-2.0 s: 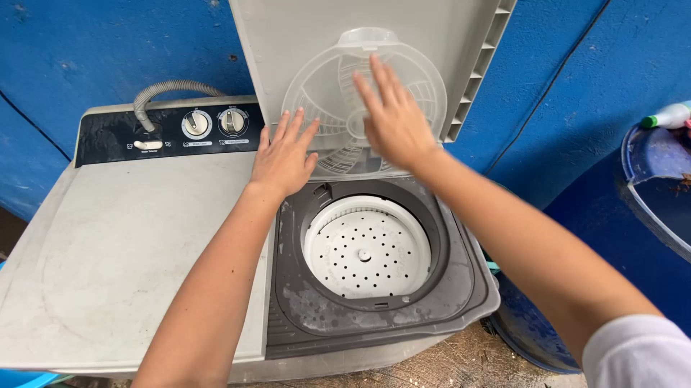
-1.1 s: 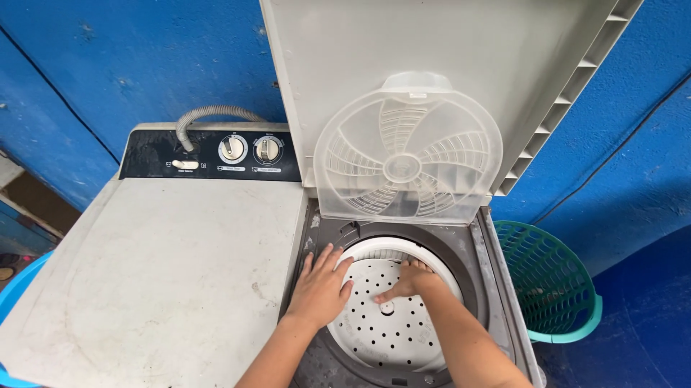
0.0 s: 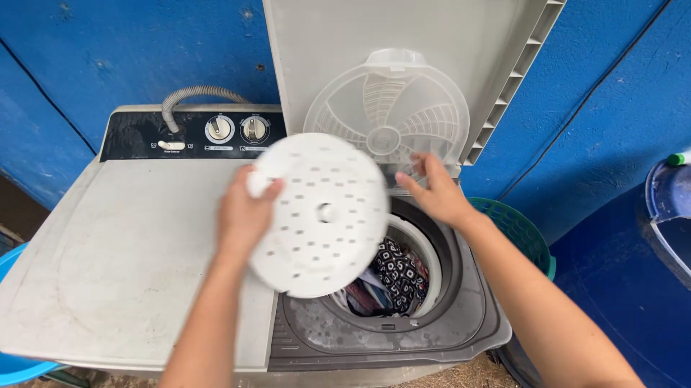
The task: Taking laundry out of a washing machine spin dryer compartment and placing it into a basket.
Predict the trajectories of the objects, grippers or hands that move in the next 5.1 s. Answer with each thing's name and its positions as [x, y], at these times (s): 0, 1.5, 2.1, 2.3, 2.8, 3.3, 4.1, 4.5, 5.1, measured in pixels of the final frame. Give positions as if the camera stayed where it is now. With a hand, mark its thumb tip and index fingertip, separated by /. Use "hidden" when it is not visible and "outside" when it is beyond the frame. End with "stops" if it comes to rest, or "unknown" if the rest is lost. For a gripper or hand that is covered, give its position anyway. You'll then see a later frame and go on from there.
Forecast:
white perforated safety cover: [325, 213] [208, 260] stops
black and white patterned garment: [399, 274] [367, 250] [420, 208] [410, 209] [392, 272] [401, 270] [369, 266] [361, 233] [361, 263]
left hand: [278, 183]/[251, 167] [366, 195]/[354, 184] [355, 224]/[341, 243] [344, 219]/[345, 217] [401, 248]/[408, 234] [372, 278]/[363, 273] [375, 245]/[383, 247] [371, 222]/[367, 212] [363, 240]/[360, 250]
right hand: [398, 179]/[415, 159] [403, 253]/[410, 206] [474, 167]/[455, 181] [474, 167]/[452, 181] [396, 243]/[392, 254] [426, 211]/[412, 211] [379, 231]/[387, 213] [418, 232]/[430, 227] [388, 205]/[388, 214]

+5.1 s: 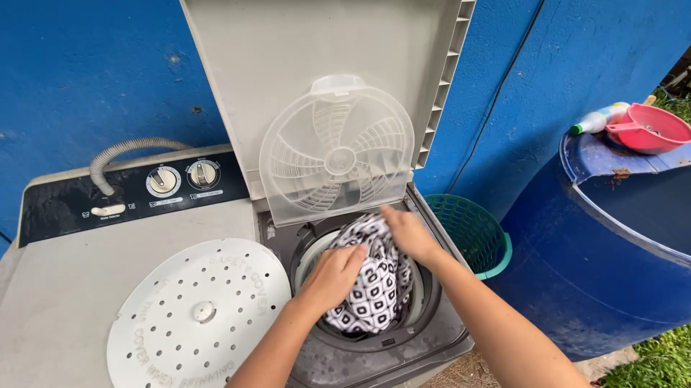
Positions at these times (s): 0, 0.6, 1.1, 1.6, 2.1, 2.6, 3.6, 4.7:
black and white patterned garment: [369, 275] [375, 236] [386, 238] [368, 261] [397, 232] [372, 257] [400, 250] [387, 239]
left hand: [368, 253]/[364, 263] [378, 255]/[355, 226] [354, 216]/[346, 235] [353, 191]/[358, 213] [387, 228]/[374, 215] [393, 219]/[371, 204] [397, 216]/[397, 211] [419, 158]/[414, 140]
right hand: [377, 214]/[377, 223] [390, 211]/[376, 222] [405, 205]/[396, 212] [382, 236]/[385, 205] [428, 180]/[414, 181] [392, 225]/[388, 228] [392, 201]/[395, 191] [400, 226]/[393, 166]

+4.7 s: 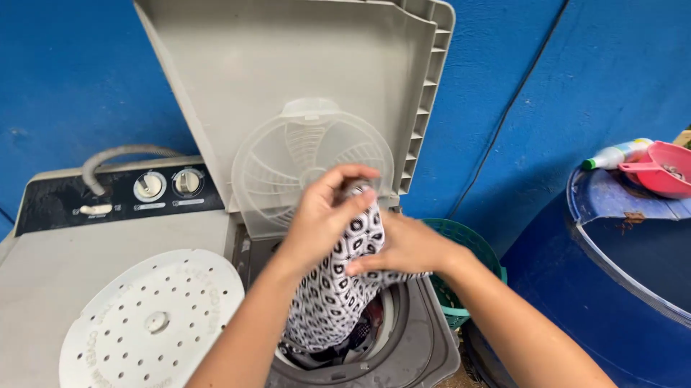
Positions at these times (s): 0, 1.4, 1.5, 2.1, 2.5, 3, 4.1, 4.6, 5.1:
black and white patterned garment: [337, 275] [442, 286] stops
navy shorts with white pockets: hidden [335, 305] [331, 305] [334, 298] [331, 273] [334, 277] [345, 254] [346, 292] [357, 260]
left hand: [369, 195]/[370, 175] [344, 316]/[343, 302] [346, 321]/[346, 302] [337, 261]/[344, 252] [341, 246]/[306, 204] [339, 267]/[337, 265] [278, 237]/[284, 242] [352, 264]/[369, 268] [332, 226]/[312, 207]
right hand: [354, 262]/[358, 196] [381, 268]/[378, 258] [375, 278]/[371, 271] [348, 296]/[348, 270] [347, 229]/[353, 216] [344, 240]/[337, 243] [397, 222]/[371, 232] [347, 255]/[338, 253] [390, 236]/[384, 231]

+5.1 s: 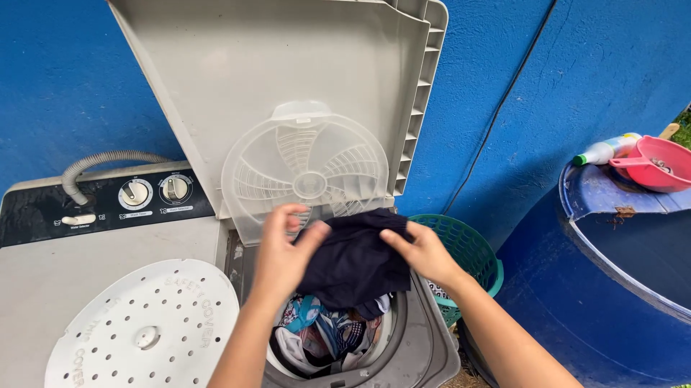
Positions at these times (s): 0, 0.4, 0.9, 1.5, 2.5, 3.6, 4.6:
navy shorts with white pockets: [351, 261] [342, 293] [326, 271] [333, 269] [333, 271] [438, 267] [438, 267]
brown sock: hidden hidden hidden hidden hidden [342, 298] [329, 276]
left hand: [324, 229]/[302, 209] [337, 241]/[344, 207] [285, 223]/[294, 205] [275, 239]/[309, 218] [365, 220]/[376, 199] [345, 298]/[348, 282] [297, 234]/[301, 229]
right hand: [383, 235]/[377, 230] [361, 270]/[345, 236] [375, 254]/[362, 247] [384, 230]/[380, 205] [350, 265]/[360, 199] [432, 220]/[434, 213] [336, 268]/[320, 266]

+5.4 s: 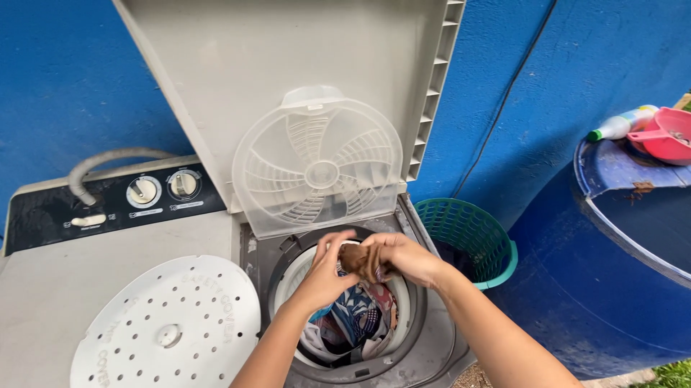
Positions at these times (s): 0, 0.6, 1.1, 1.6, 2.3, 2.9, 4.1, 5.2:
brown sock: [362, 260] [465, 192] [457, 226] [451, 256] stops
red and cream patterned garment: [381, 299] [381, 299] [374, 288] [358, 272] [367, 272] [353, 286] [352, 241] [386, 250]
left hand: [352, 274]/[348, 230] [361, 260]/[362, 252] [379, 301]/[377, 281] [353, 239]/[349, 238] [343, 248]/[337, 243] [336, 252]/[341, 247] [341, 217]/[347, 206] [348, 254]/[348, 250]
right hand: [376, 256]/[360, 253] [507, 154]/[493, 154] [432, 241]/[420, 233] [379, 273]/[375, 238] [357, 233]/[350, 242] [382, 249]/[377, 243] [376, 225]/[374, 241] [375, 219]/[362, 209]

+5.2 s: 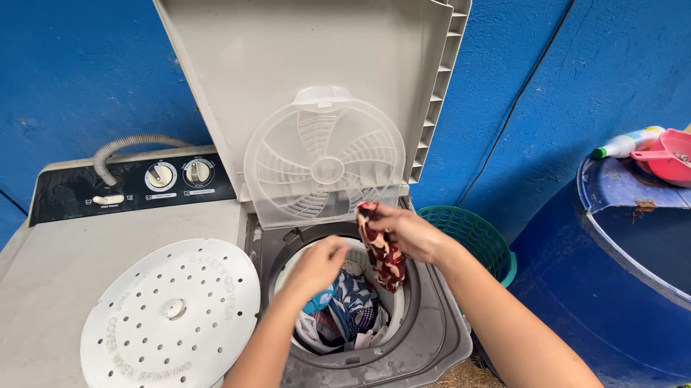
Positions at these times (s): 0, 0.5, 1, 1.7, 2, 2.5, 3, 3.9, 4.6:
red and cream patterned garment: [382, 248] [370, 283] [363, 243] [475, 175] [456, 236] [441, 251] stops
small turquoise patterned garment: [317, 299] [317, 299] [317, 299] [317, 299] [319, 292] [321, 285] [366, 256] [451, 259] [451, 259]
left hand: [347, 251]/[346, 248] [381, 256]/[391, 262] [342, 215]/[339, 214] [348, 243]/[350, 236] [344, 287]/[341, 274] [330, 291]/[317, 285] [366, 252]/[362, 234] [339, 290]/[343, 279] [356, 243]/[358, 229]
right hand: [374, 218]/[363, 208] [346, 254]/[340, 255] [408, 228]/[413, 216] [509, 134]/[503, 140] [457, 216]/[474, 194] [378, 287]/[374, 281] [376, 244]/[373, 223] [386, 261]/[378, 252] [356, 253]/[352, 235]

